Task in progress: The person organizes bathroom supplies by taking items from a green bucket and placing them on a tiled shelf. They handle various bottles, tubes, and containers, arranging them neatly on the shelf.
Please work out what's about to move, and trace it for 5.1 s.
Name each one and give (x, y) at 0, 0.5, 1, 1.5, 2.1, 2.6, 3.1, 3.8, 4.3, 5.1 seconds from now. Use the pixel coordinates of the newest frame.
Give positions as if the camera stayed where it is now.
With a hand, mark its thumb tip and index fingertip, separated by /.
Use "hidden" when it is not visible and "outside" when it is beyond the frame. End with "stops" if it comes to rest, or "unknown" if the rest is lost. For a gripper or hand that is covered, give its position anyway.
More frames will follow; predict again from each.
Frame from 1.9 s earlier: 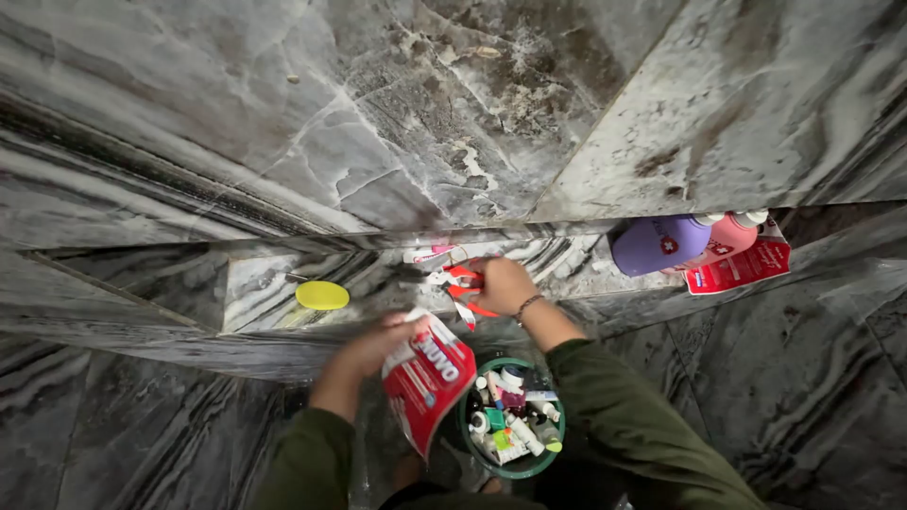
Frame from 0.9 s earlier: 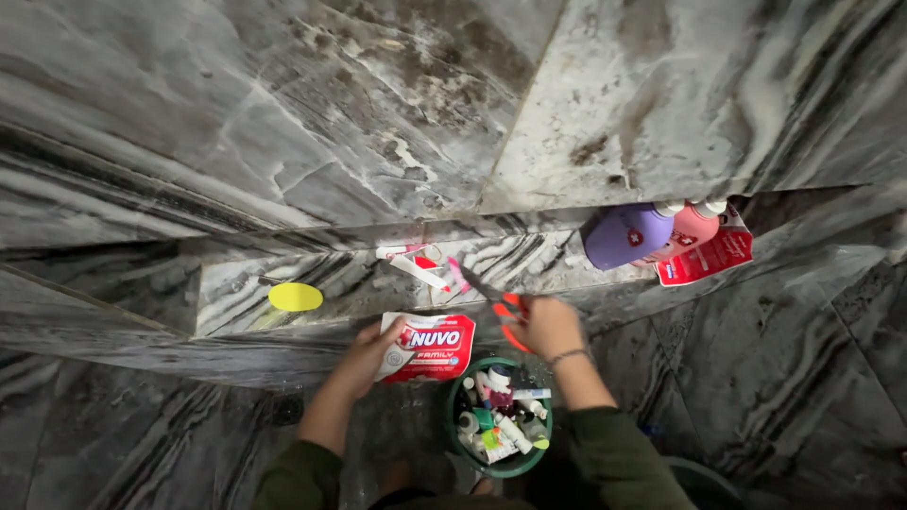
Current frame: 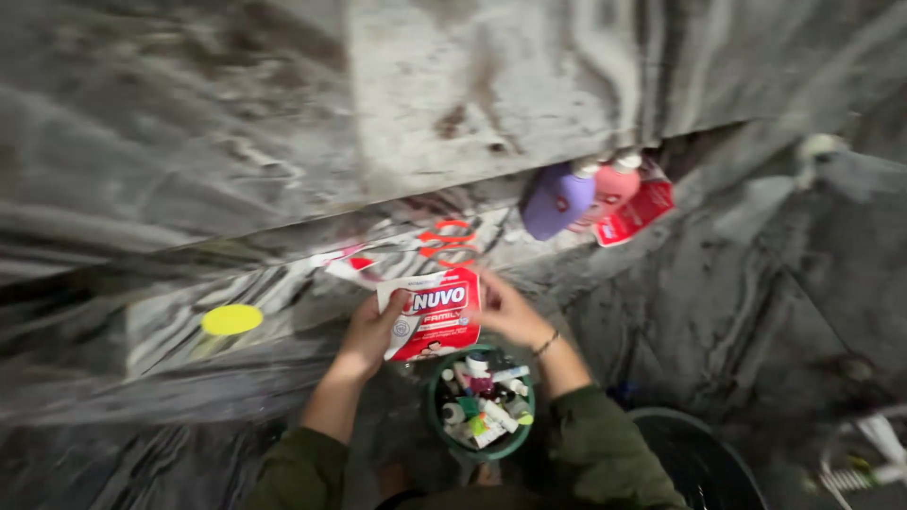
red Nuvo refill pouch: (432, 315) (667, 231) (637, 212) stops
pink and white packaging scraps: (351, 264) (351, 264) (351, 264) (372, 287) (361, 279) (354, 296) (324, 298) (421, 308) (597, 455) outside
left hand: (402, 294)/(411, 298) (529, 317)/(512, 282) (384, 301)/(369, 263) (377, 297)/(367, 273) (356, 293)/(347, 280) (344, 290)/(339, 283) (316, 273)/(310, 270) (422, 306)/(438, 293) (603, 442)/(620, 442) outside
right hand: (469, 308)/(461, 280) (655, 256)/(665, 247) (620, 237)/(667, 234) (425, 296)/(426, 269) (417, 269)/(420, 255) (370, 283)/(374, 260) (340, 299)/(343, 283) (447, 316)/(445, 309) (614, 476)/(615, 461) outside

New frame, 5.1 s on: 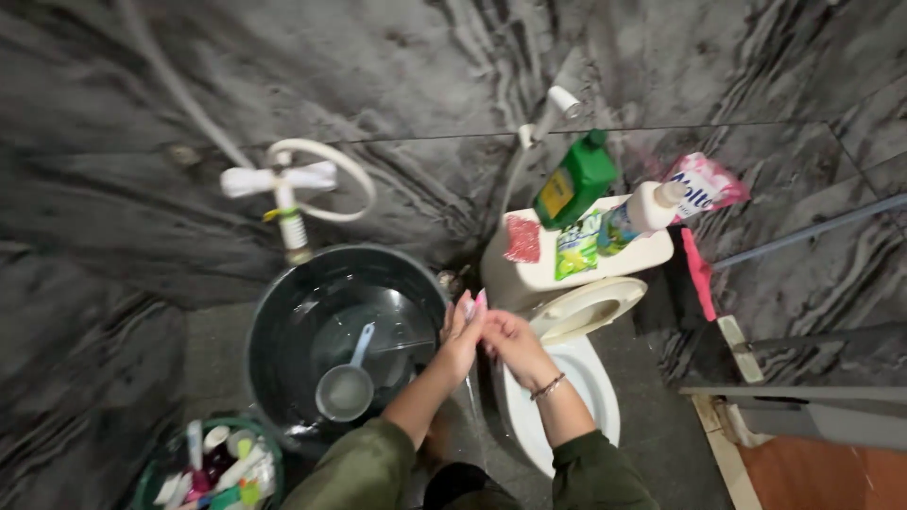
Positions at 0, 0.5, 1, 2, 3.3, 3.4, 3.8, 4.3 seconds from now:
pink and white packaging scraps: (475, 305) (522, 215) (508, 208) hidden hidden hidden hidden hidden
white squeeze tube: (194, 442) (194, 442) (194, 442) (194, 442) (258, 370) (257, 370) (226, 360) outside
black mesh bundle: hidden hidden hidden hidden (245, 377) (245, 378) (218, 423) (147, 474)
left hand: (478, 309)/(465, 294) (480, 291)/(470, 294) (481, 296)/(477, 300) (307, 382)/(314, 380) (252, 389)/(246, 373) (253, 388)/(245, 374) (223, 430)/(222, 420) (133, 499)/(154, 468)
right hand: (483, 324)/(476, 322) (520, 215)/(525, 213) (519, 221)/(506, 204) (359, 348)/(361, 341) (284, 371)/(280, 367) (285, 376)/(284, 368) (266, 369)/(265, 382) outside

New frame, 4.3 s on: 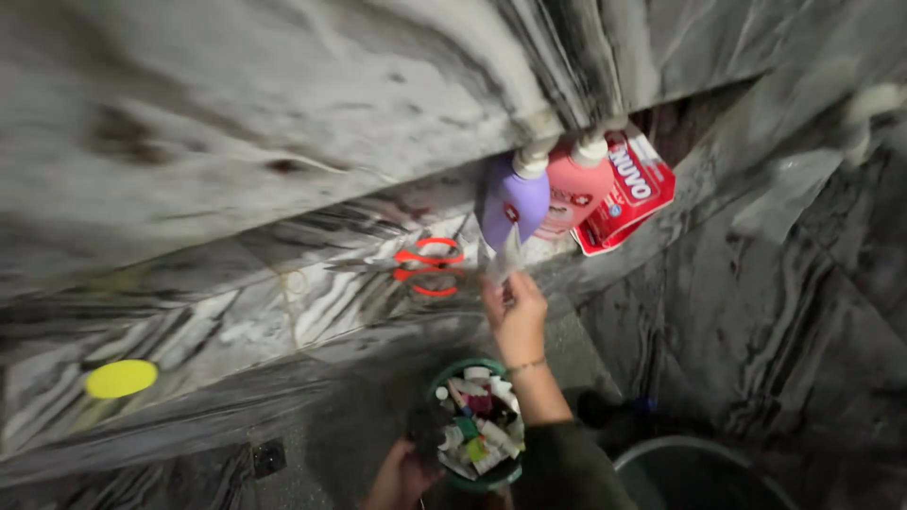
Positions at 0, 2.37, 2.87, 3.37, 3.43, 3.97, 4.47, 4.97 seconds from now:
white squeeze tube: (506, 259) (449, 285) stops
left hand: (412, 439)/(431, 425) (467, 437)/(474, 428) (468, 436)/(482, 433) (449, 433)/(461, 437) (448, 442)/(458, 444) (451, 460)/(450, 462) (507, 444)/(513, 436) (490, 439)/(495, 426)

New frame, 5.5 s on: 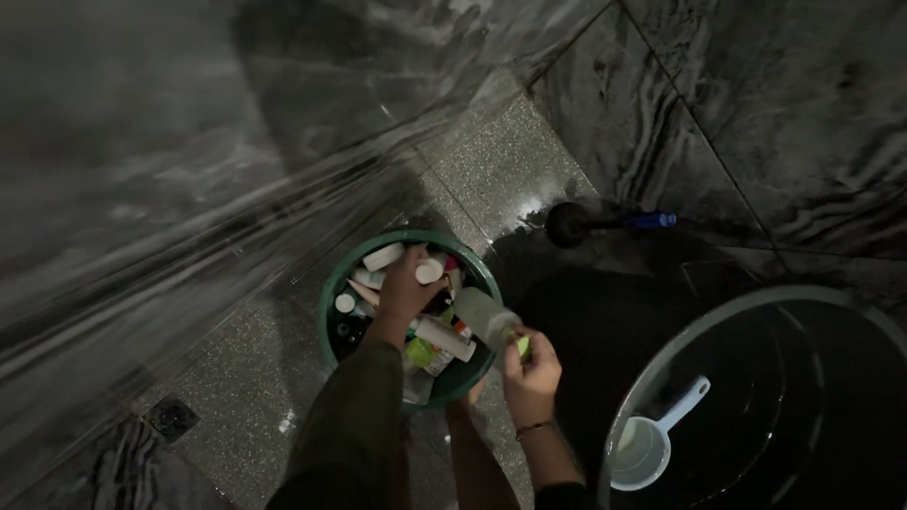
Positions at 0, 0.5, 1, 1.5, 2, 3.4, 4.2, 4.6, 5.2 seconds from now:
tall white bottle: (429, 272) (421, 294) hidden hidden hidden hidden hidden hidden hidden
left hand: (441, 277)/(427, 253) (435, 306)/(416, 270) outside unknown

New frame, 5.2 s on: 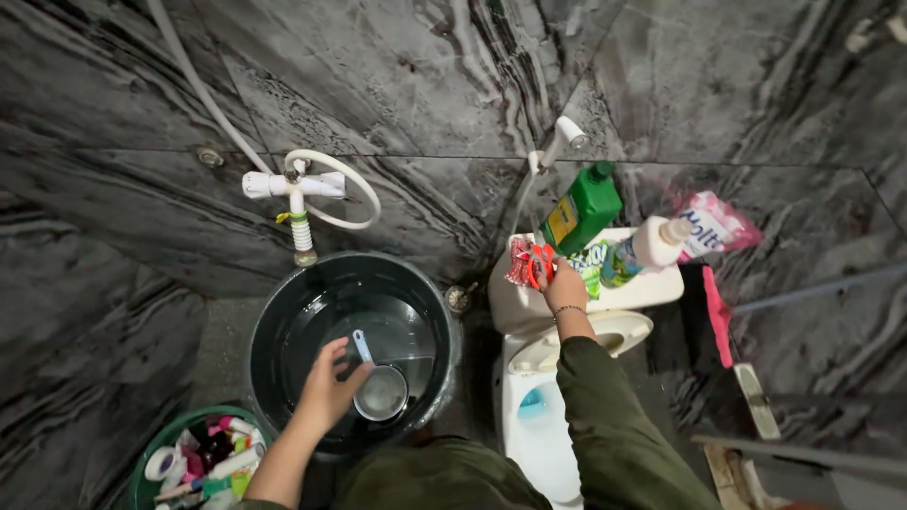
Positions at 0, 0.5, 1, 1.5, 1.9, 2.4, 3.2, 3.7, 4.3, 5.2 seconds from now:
orange-handled scissors: (540, 259) (541, 252) (545, 252) (552, 307) hidden hidden hidden hidden hidden hidden
white shampoo bottle with black cap: hidden (237, 385) (237, 385) (237, 385) (237, 385) (237, 385) (231, 388) outside outside hidden
small white pump bottle: (237, 462) (237, 462) (237, 462) (237, 462) (237, 462) (237, 462) (302, 379) (180, 349) outside hidden
left hand: (368, 369)/(343, 338) (347, 350)/(326, 335) (348, 348)/(332, 335) (304, 369)/(303, 367) (228, 414)/(229, 411) (270, 420)/(258, 412) (261, 408)/(249, 404) (73, 411)/(36, 414) outside unknown
right hand: (538, 274)/(553, 262) (539, 264)/(547, 260) (549, 265)/(562, 254) (425, 320)/(425, 299) (315, 375)/(320, 349) (316, 396)/(313, 371) (296, 396)/(305, 374) (165, 372)/(177, 346) outside unknown

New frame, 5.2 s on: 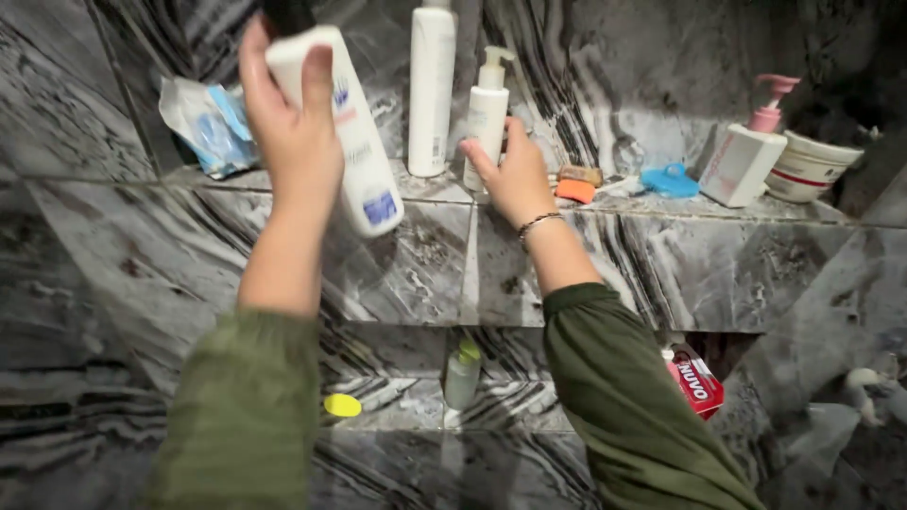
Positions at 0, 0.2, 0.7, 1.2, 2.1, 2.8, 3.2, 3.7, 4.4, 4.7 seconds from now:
white shampoo bottle with black cap: (344, 130) (348, 75) (359, 54) (352, 115) stops
small white pump bottle: (485, 125) (475, 100) (452, 88) (431, 118) stops
dark red pump bottle: outside outside outside outside outside outside outside outside (293, 191) (246, 46)
left hand: (317, 57)/(271, 24) outside (375, 96)/(325, 43) (395, 150)/(328, 110) outside outside outside outside (347, 231)/(269, 186) (277, 42)/outside
right hand: (463, 144)/(493, 121) (458, 142)/(498, 97) (450, 139)/(491, 85) (463, 112)/(488, 68) outside outside outside outside (541, 501)/(530, 483) (540, 463)/(532, 453)

